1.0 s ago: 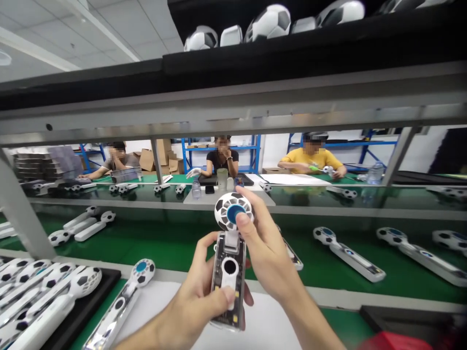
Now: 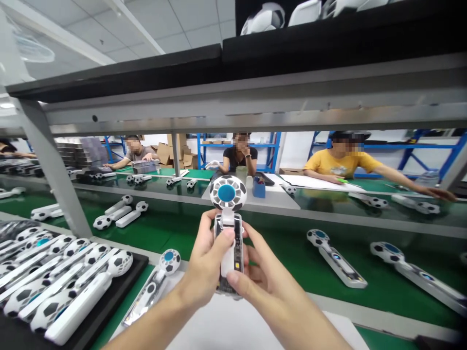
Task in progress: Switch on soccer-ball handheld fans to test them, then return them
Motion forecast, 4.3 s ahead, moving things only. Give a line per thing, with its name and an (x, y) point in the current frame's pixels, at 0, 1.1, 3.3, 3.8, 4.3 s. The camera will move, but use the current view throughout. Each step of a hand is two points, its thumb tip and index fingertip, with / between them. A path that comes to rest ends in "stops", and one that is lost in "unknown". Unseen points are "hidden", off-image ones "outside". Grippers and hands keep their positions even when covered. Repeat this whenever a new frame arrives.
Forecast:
soccer-ball handheld fan: (228, 235) (224, 235) hidden hidden outside
soccer-ball handheld fan: (132, 214) (132, 214) (179, 228) hidden hidden
left hand: (234, 225)/(227, 217) (222, 221)/(238, 227) unknown
right hand: (229, 264)/(234, 223) (215, 291)/(241, 226) (175, 226)/(178, 224) outside outside

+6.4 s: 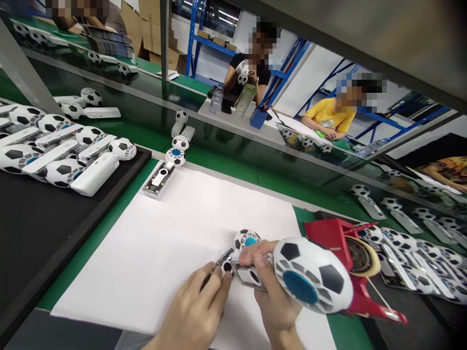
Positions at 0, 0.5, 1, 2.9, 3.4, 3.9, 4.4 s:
soccer-ball handheld fan: (233, 259) (233, 258) (236, 259) outside hidden hidden hidden
soccer-ball handheld fan: (288, 274) hidden hidden hidden (277, 162) (285, 165) (320, 154)
soccer-ball handheld fan: (184, 138) (184, 138) (184, 138) (184, 138) (184, 138) (184, 138) (279, 158)
left hand: (218, 290)/(230, 272) (218, 294)/(227, 281) (215, 289)/(234, 267) outside unknown

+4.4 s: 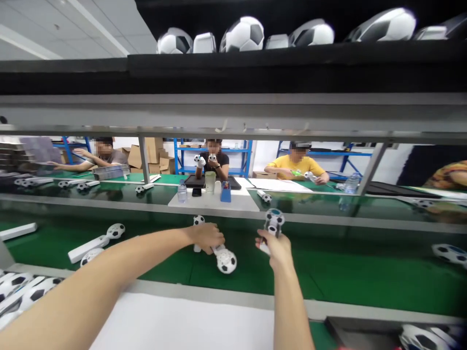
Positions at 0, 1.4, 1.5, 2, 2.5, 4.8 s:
soccer-ball handheld fan: (270, 231) (215, 222) (218, 219) (208, 224) (211, 224) (243, 255)
soccer-ball handheld fan: (221, 253) (180, 234) (181, 223) (174, 225) (170, 224) (148, 244)
soccer-ball handheld fan: (198, 229) (198, 229) (198, 229) (198, 229) (198, 229) (270, 239)
left hand: (228, 244)/(227, 240) (140, 243)/(167, 219) (151, 235)/(159, 205) (150, 241)/(168, 207) (152, 234)/(171, 213) (162, 229)/(157, 227)
right hand: (260, 226)/(260, 230) (198, 234)/(211, 208) (199, 231)/(221, 205) (189, 238)/(213, 203) (192, 233)/(213, 202) (247, 230)/(255, 222)

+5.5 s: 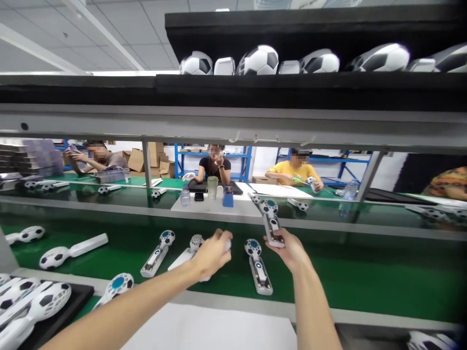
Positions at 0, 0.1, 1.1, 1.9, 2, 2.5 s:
soccer-ball handheld fan: (271, 222) (269, 222) (224, 211) (186, 220) (187, 224) (189, 224)
soccer-ball handheld fan: (215, 257) (210, 257) (172, 228) (163, 230) stops
left hand: (228, 254)/(229, 240) (217, 250)/(222, 235) (177, 245)/(173, 219) (159, 255)/(172, 218) (162, 251)/(173, 219) (158, 250)/(171, 220)
right hand: (272, 226)/(269, 227) (271, 224)/(267, 227) (221, 228)/(226, 204) (192, 243)/(214, 200) (196, 240)/(212, 203) (195, 243)/(211, 207)

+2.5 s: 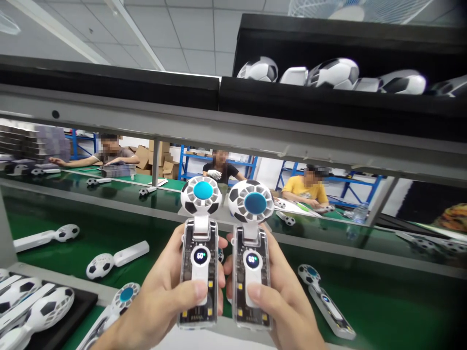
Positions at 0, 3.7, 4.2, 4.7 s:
soccer-ball handheld fan: (252, 253) hidden (274, 280) (314, 286)
soccer-ball handheld fan: (200, 251) hidden (221, 275) (235, 278)
soccer-ball handheld fan: (215, 275) (215, 275) (215, 275) (377, 316)
soccer-ball handheld fan: (117, 260) (117, 260) (117, 260) (229, 280)
right hand: (249, 274)/(247, 224) (256, 240)/(231, 249) (258, 253)/(262, 250) (318, 288)/(329, 290)

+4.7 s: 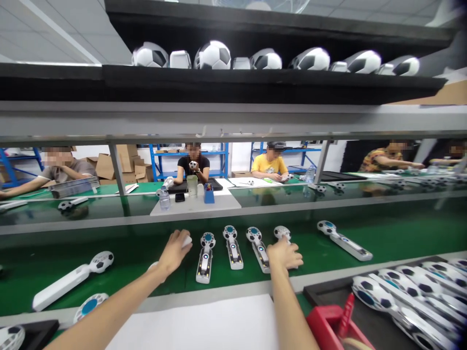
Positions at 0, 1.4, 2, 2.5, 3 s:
soccer-ball handheld fan: (283, 245) (190, 193) (125, 191) (116, 203) (105, 208)
soccer-ball handheld fan: (171, 257) (152, 234) (154, 228) (162, 226) (167, 229)
left hand: (191, 244)/(189, 239) (150, 238)/(157, 221) (148, 234)/(150, 213) (149, 232)/(146, 210) (144, 240)/(150, 211)
right hand: (275, 242)/(282, 241) (207, 217)/(198, 204) (186, 224)/(197, 198) (179, 229)/(199, 198) (177, 233)/(195, 200)

